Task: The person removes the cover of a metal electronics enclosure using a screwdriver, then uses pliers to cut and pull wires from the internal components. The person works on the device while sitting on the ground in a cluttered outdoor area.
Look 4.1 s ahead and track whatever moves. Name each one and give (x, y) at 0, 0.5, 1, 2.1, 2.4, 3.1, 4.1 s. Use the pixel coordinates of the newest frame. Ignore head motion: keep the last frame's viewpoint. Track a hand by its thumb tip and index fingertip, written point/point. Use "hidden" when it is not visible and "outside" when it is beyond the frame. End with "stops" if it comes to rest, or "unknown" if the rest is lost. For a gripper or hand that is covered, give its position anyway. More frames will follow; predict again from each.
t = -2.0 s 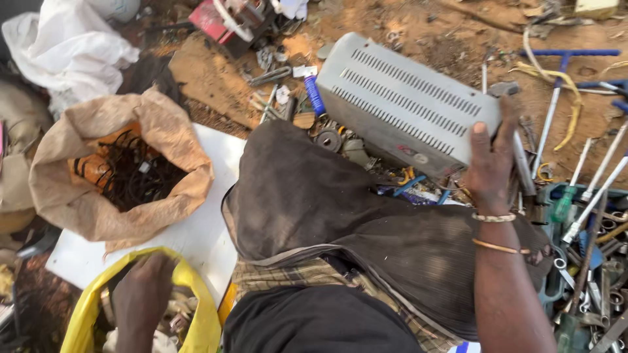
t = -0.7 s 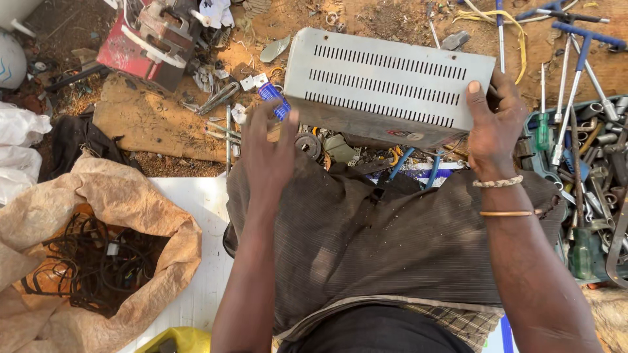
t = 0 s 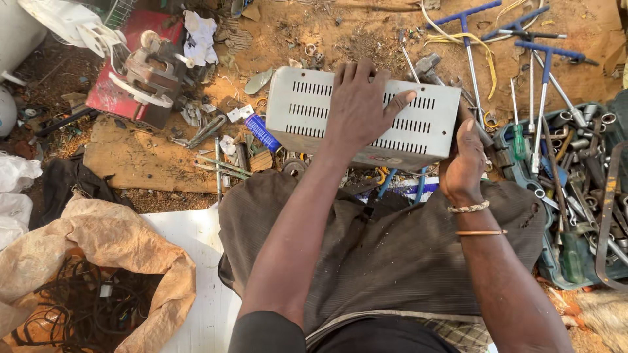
grey vented metal cover: (363, 118) (353, 114) (356, 124) (348, 167) (347, 177) (385, 175) hidden
electronics chassis with transformer and wires: hidden (394, 83) (359, 71) (381, 75) (391, 69) stops
left hand: (409, 96)/(379, 75) (399, 86)/(383, 80) (399, 79)/(384, 94) (370, 150)/(357, 167) (359, 176)/(344, 198) (336, 158)/(326, 175) (277, 204)/(268, 185)
right hand: (471, 122)/(457, 99) (448, 118)/(434, 92) (449, 74)/(421, 71) (488, 73)/(456, 78) (496, 117)/(491, 117) (436, 173)/(423, 172) outside

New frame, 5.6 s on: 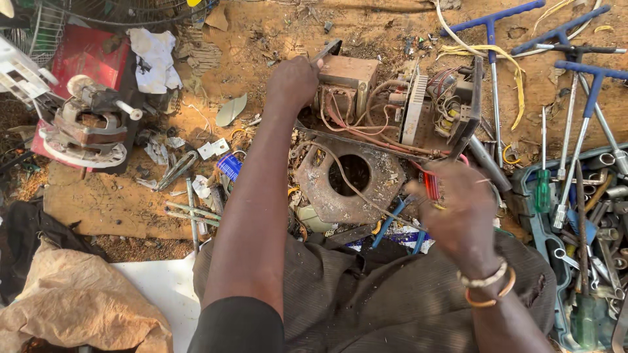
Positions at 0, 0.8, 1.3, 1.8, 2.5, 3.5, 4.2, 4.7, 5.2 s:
electronics chassis with transformer and wires: (388, 103) (394, 106) (393, 106) (381, 133) (377, 130) (363, 187) (363, 183) (363, 185) (367, 182)
left hand: (319, 59)/(302, 74) (321, 59)/(308, 72) (321, 66)/(312, 78) (294, 129)/(283, 114) (290, 123)/(281, 114) (278, 193)/(272, 185) (356, 231)/(350, 203) (368, 227)/(363, 206) (368, 222)/(361, 213)
right hand: (406, 188)/(432, 165) (517, 147)/(516, 135) (467, 113)/(484, 75) (441, 183)/(476, 118) (432, 126)/(459, 103) (426, 166)/(446, 134) (429, 214)/(430, 206) (388, 245)/(400, 241) (416, 216)/(426, 213)

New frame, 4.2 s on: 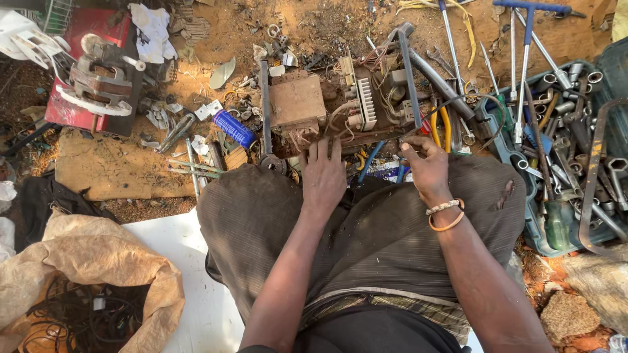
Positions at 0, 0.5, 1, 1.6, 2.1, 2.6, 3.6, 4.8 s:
blue-handled cutting pliers: (387, 157) (387, 157) (387, 157) (398, 147) (403, 192) (383, 178) (376, 167) (378, 182)
left hand: (341, 164)/(333, 138) (351, 158)/(344, 139) (351, 154)/(344, 147) (350, 163)/(345, 145) (358, 146)/(356, 154) (359, 147)/(351, 155) (351, 142)/(352, 152) (349, 140)/(342, 120)
right hand: (405, 146)/(406, 141) (374, 185)/(385, 184) (397, 161)/(407, 159) (411, 136)/(407, 141) (429, 224)/(420, 217) (397, 233)/(381, 183) (378, 192)/(381, 189) (386, 221)/(379, 204)

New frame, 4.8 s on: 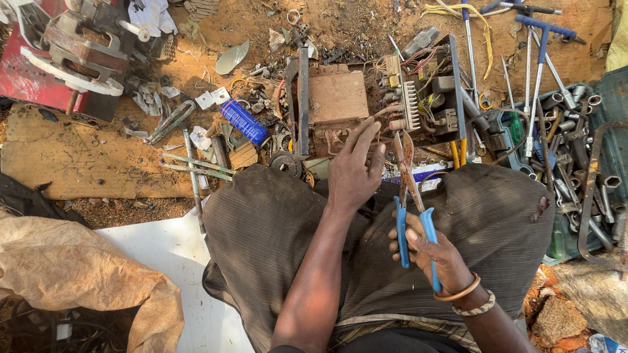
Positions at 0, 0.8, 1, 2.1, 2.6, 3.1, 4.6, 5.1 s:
blue-handled cutting pliers: (410, 194) (447, 96) (438, 93) (426, 174) (417, 162) (413, 158) (394, 157) (398, 153)
left hand: (381, 148)/(374, 126) (388, 153)/(365, 133) (385, 157)/(369, 130) (395, 163)/(378, 128) (393, 164)/(377, 130) (393, 160)/(376, 128) (413, 182)/(391, 163) (419, 179)/(396, 163)
right hand: (413, 234)/(397, 215) (527, 92)/(482, 53) (501, 82)/(460, 45) (438, 203)/(433, 192) (421, 180)/(411, 175) (411, 177)/(403, 188) (389, 198)/(390, 183) (397, 199)/(390, 196)

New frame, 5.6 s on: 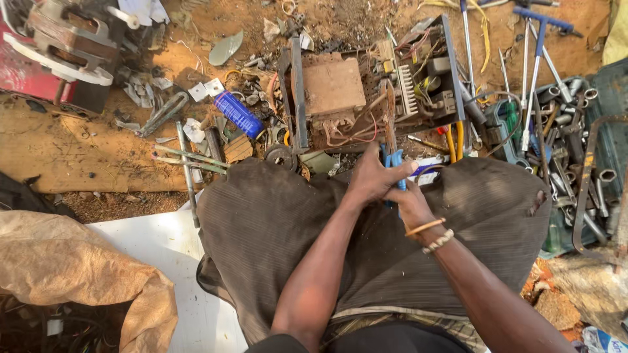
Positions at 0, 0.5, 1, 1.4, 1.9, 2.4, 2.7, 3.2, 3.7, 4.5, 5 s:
blue-handled cutting pliers: (391, 145) (389, 146) (389, 140) (423, 134) (435, 126) (433, 126) (422, 140) (411, 143) (407, 147) (447, 180) (410, 181)
left hand: (413, 167)/(389, 142) (407, 167)/(379, 155) (409, 156)/(391, 156) (380, 129)/(361, 108) (387, 139)/(365, 108) (392, 145)/(369, 115) (418, 145)/(373, 119) (437, 160)/(391, 140) (431, 171)/(407, 153) (389, 134)/(364, 102) (373, 161)/(370, 143)
right hand: (386, 192)/(383, 177) (386, 182)/(384, 176) (386, 178)/(384, 171) (438, 152)/(425, 169) (456, 139)/(447, 158) (453, 138)/(442, 155) (428, 164)/(422, 173) (421, 195)/(414, 182) (413, 192)/(408, 168) (431, 217)/(416, 204) (413, 213)/(399, 207)

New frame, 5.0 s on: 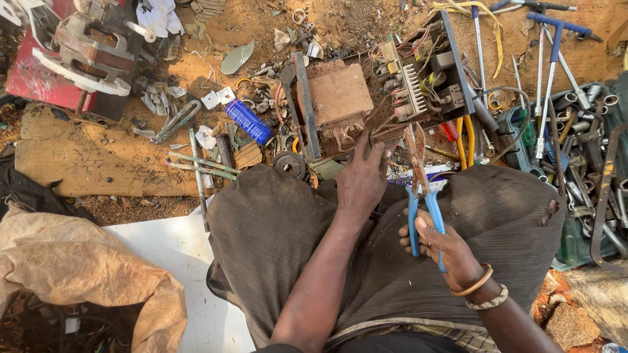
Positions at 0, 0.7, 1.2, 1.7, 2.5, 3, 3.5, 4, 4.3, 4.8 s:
blue-handled cutting pliers: (420, 186) (421, 179) (406, 143) (413, 149) (394, 155) (398, 154) stops
left hand: (381, 166)/(379, 148) (394, 168)/(387, 156) (392, 171)/(389, 155) (390, 168)/(388, 154) (395, 158)/(373, 155) (392, 161)/(373, 155) (421, 168)/(396, 184) (423, 172)/(405, 183) (421, 175)/(400, 184) (420, 173)/(400, 180)
right hand: (422, 219)/(408, 213) (419, 208)/(417, 215) (408, 161)/(401, 178) (411, 172)/(407, 180) (399, 176)/(379, 175) (402, 178)/(384, 178) (403, 190)/(393, 186) (399, 198)/(387, 196) (400, 199)/(388, 197) (394, 204)/(387, 199)

